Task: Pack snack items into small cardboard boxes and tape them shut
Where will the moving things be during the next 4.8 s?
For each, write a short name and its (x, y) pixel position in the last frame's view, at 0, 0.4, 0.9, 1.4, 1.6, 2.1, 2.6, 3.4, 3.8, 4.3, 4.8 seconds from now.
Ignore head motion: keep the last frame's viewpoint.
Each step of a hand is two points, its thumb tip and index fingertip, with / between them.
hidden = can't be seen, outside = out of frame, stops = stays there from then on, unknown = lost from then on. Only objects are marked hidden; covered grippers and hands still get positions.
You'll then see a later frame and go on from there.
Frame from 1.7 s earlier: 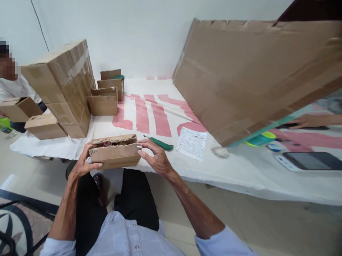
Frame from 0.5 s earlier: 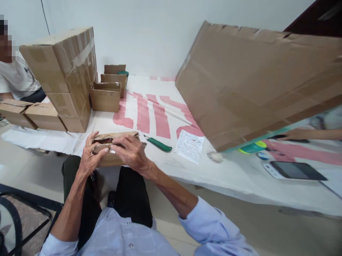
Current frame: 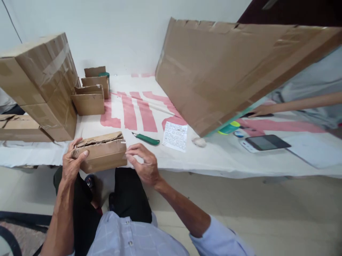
small cardboard box with torn flaps: (103, 154) (104, 152) (107, 151) (108, 152) (109, 151) (112, 148) (104, 147) stops
crumpled wad of clear tape: (199, 142) (199, 142) (199, 142) (199, 142) (199, 142) (199, 142) (206, 136) (172, 145) (140, 158) (127, 173) (132, 178)
left hand: (88, 150)/(85, 145) (88, 148)/(85, 144) (97, 155)/(93, 153) (96, 156)/(95, 157) (98, 156)/(97, 155) (110, 152)/(111, 152) (120, 162)/(124, 157) (144, 160)/(148, 149) (143, 164)/(144, 160) (127, 175)/(130, 163) (135, 185)/(139, 165)
right hand: (127, 154)/(124, 157) (124, 142)/(125, 139) (129, 145)/(128, 141) (143, 144)/(141, 143) (132, 151)/(134, 143) (137, 141)/(136, 141) (202, 135)/(205, 133) (173, 150)/(177, 141) (153, 160)/(150, 150) (146, 162)/(135, 152) (142, 167)/(130, 160)

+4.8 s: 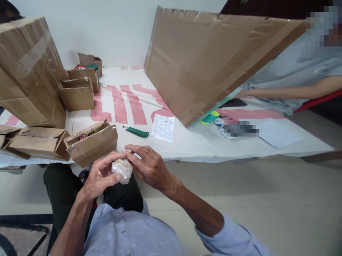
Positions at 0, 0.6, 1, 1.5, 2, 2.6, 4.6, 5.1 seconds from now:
crumpled wad of clear tape: (122, 171) (124, 178) (122, 178) (119, 171) (119, 169) (117, 165) hidden (186, 136)
left hand: (123, 177)/(127, 158) (126, 188)/(133, 170) (123, 187)/(131, 171) (120, 180)/(120, 157) (121, 178)/(121, 157) (118, 172)/(120, 162) (74, 154)/(61, 142) (82, 155)/(76, 144)
right hand: (131, 160)/(118, 153) (134, 150)/(125, 144) (129, 164)/(127, 165) (130, 152)/(131, 153) (123, 160)/(123, 162) (126, 155)/(126, 158) unknown

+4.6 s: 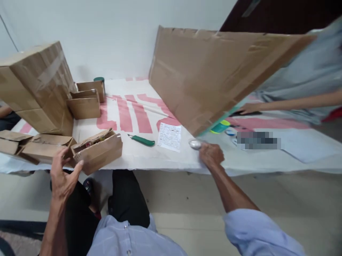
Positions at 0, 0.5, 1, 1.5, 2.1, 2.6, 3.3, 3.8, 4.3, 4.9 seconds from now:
yellow snack box: hidden hidden (99, 149) (100, 149) (102, 139) (98, 127) (89, 96) (96, 116) (91, 94) (92, 117)
left hand: (81, 160)/(69, 148) (88, 162)/(83, 151) (92, 166)/(85, 149) (97, 172)/(84, 144) (97, 167)/(81, 140) (90, 137)/(85, 125) (92, 111)/(80, 92) (98, 123)/(92, 114) (93, 109)/(83, 91) (85, 115)/(81, 104)

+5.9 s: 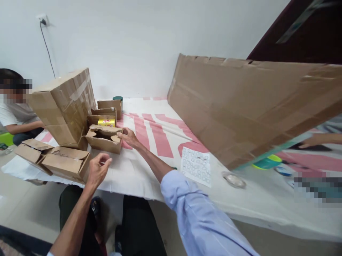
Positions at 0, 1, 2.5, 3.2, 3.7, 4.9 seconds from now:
small cardboard box with torn flaps: (105, 140) (106, 131) (111, 123) (106, 128) stops
small cardboard box with folded flaps: (66, 164) (66, 164) (66, 164) (77, 168) (98, 168) (122, 178)
left hand: (108, 157)/(108, 158) (118, 144)/(113, 141) (124, 137)/(119, 133) (79, 174)/(77, 168) (80, 169)/(72, 161) (106, 198)/(97, 163)
right hand: (117, 133)/(120, 131) (132, 169)/(130, 167) (133, 169)/(131, 168) (126, 172)/(125, 168) (128, 172)/(126, 165) (137, 170)/(136, 169)

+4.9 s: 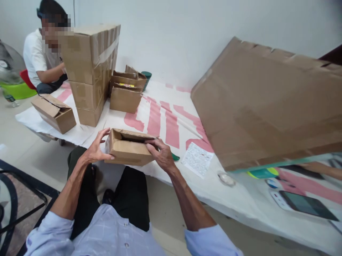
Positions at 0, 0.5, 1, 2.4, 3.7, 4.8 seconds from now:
small cardboard box with folded flaps: (131, 148) (139, 145) (137, 146) (136, 150) (140, 150) (140, 150)
small white label sticker: hidden (130, 134) (130, 134) (140, 138) (144, 138) (145, 140)
left hand: (114, 159)/(110, 129) (123, 164)/(120, 133) (125, 165)/(125, 136) (129, 168)/(131, 139) (131, 168)/(135, 139) (131, 169)/(137, 140)
right hand: (147, 144)/(145, 144) (160, 147)/(156, 148) (162, 138)/(156, 136) (141, 137)/(139, 138) (149, 135)/(144, 138) (150, 137)/(144, 139)

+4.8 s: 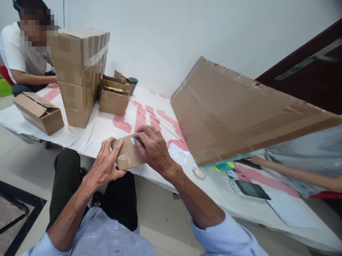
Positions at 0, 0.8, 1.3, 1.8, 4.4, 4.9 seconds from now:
small white label sticker: (133, 141) (134, 142) (134, 141) (134, 142) (173, 156) (174, 156)
right hand: (137, 138)/(132, 140) (136, 137)/(134, 141) (137, 138)/(133, 141) (136, 137)/(135, 142) (174, 156)/(171, 157) (173, 156)/(171, 156)

